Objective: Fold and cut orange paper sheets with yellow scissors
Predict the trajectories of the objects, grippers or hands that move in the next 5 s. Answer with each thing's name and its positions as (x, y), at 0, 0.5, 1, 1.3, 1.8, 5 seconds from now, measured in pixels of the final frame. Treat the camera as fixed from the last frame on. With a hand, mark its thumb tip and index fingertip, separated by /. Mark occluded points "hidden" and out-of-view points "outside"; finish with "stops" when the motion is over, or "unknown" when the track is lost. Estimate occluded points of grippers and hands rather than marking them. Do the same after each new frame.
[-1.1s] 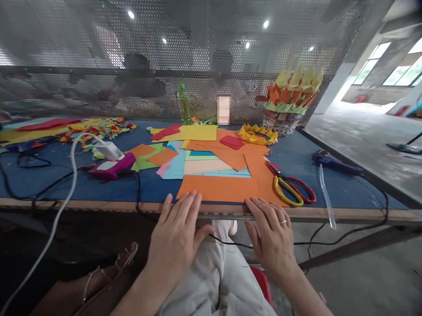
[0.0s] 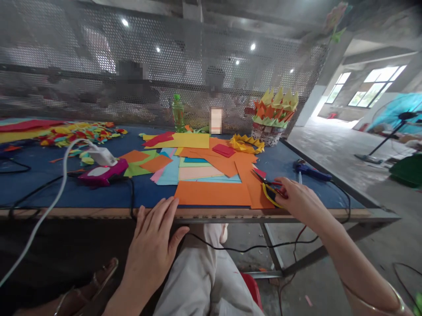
creased orange paper sheet: (212, 194) (212, 194) (208, 208) (210, 231) (219, 232) (210, 218)
scissors with yellow and red handles: (269, 188) (244, 206) (266, 250) (270, 260) (265, 267) outside
left hand: (187, 227)/(179, 199) (181, 261)/(190, 241) (208, 258)/(211, 237) (152, 261)/(202, 235) (185, 239)/(201, 237) (214, 242)/(216, 229)
right hand: (277, 193)/(273, 185) (253, 209)/(239, 198) (258, 238)/(257, 233) (247, 253)/(260, 251) (246, 262)/(254, 257) outside

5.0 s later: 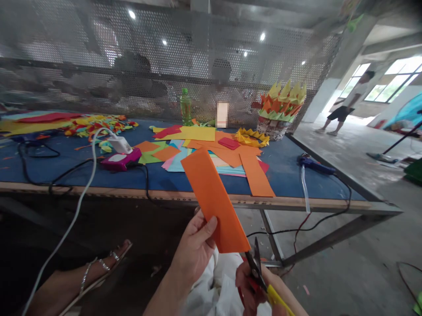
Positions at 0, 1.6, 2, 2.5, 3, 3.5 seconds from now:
creased orange paper sheet: (215, 201) (218, 203) (220, 207) (220, 208) (223, 212) (222, 216)
scissors with yellow and red handles: (264, 283) hidden (259, 280) (257, 276) (256, 278) (253, 283)
left hand: (219, 217)/(220, 208) (228, 230)/(225, 211) (230, 235)/(228, 214) (230, 236)/(228, 216) (213, 215)/(208, 200) (207, 214)/(210, 206)

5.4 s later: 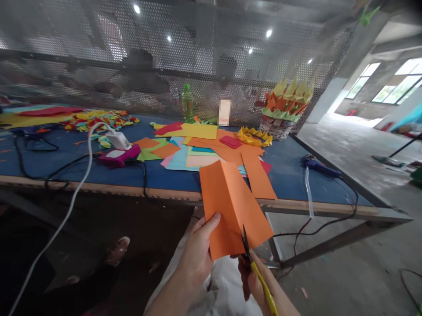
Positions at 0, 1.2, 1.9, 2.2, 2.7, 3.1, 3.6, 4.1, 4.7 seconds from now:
creased orange paper sheet: (233, 209) (224, 209) (225, 212) (223, 213) (220, 214) (190, 194) (211, 204) (209, 219) (224, 194)
scissors with yellow and red handles: (253, 264) (243, 253) (244, 258) (242, 260) (243, 260) (246, 257) (251, 251) (276, 237) (282, 217)
left hand: (222, 211)/(223, 211) (219, 217)/(220, 216) (219, 207)/(219, 201) (221, 207)/(219, 200) (220, 207)/(219, 200) (198, 191)/(194, 187) (198, 203)/(207, 197) unknown
right hand: (250, 273)/(234, 258) (235, 260)/(236, 276) (236, 265)/(243, 290) (234, 269)/(242, 291) (239, 267)/(234, 290) unknown

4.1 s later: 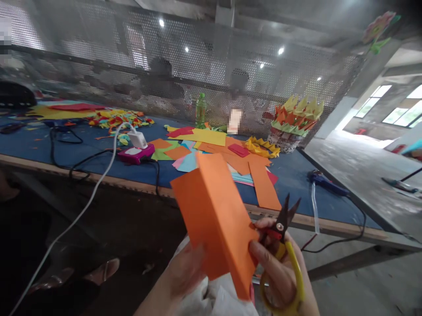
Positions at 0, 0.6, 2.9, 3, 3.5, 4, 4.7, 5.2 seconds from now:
creased orange paper sheet: (218, 221) (231, 199) (247, 217) (247, 217) (259, 235) (258, 217) (251, 206) (257, 211)
scissors with yellow and red handles: (282, 246) (287, 229) (308, 234) (309, 234) (325, 231) (332, 205) (274, 275) (269, 268)
right hand: (255, 245)/(258, 230) (270, 220)/(276, 212) (290, 229)/(293, 220) (291, 230)/(293, 222) (295, 220)/(306, 216) (313, 196)/(320, 195) (260, 270)/(262, 284) (255, 261)/(261, 281)

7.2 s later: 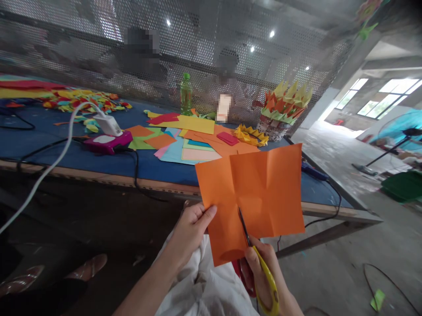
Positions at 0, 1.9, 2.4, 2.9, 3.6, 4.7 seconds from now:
creased orange paper sheet: (252, 200) (256, 213) (247, 212) (245, 212) (241, 213) (252, 220)
scissors with yellow and red handles: (253, 251) (253, 248) (249, 249) (245, 256) (240, 252) (241, 251)
left hand: (221, 205)/(225, 205) (226, 211)/(230, 215) (226, 205)/(228, 206) unknown
right hand: (244, 245)/(243, 264) (244, 248)/(238, 257) (240, 250)/(244, 261) (236, 263)/(239, 267) (236, 266)/(232, 266) (238, 259)/(231, 258)

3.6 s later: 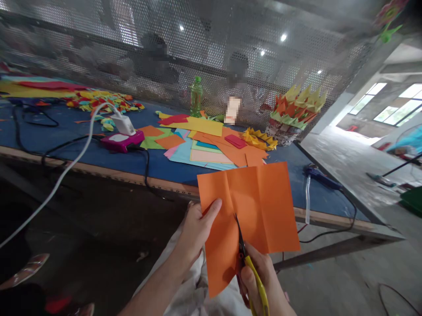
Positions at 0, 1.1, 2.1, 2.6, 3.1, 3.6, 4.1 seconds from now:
creased orange paper sheet: (249, 218) (260, 226) (253, 223) (250, 221) (245, 220) stops
scissors with yellow and red handles: (247, 259) (248, 258) (246, 255) (246, 253) (246, 252) (246, 249) (247, 247)
left hand: (224, 199)/(225, 206) (231, 205)/(226, 214) (229, 207)/(228, 218) (226, 205)/(225, 216) (228, 208)/(227, 220) (229, 211)/(222, 230) (228, 210)/(218, 230)
right hand: (243, 273)/(237, 273) (245, 266)/(236, 263) (240, 255)/(238, 266) (238, 259)/(240, 265) (243, 263)/(235, 254) (241, 255)/(236, 257) (238, 249)/(239, 259)

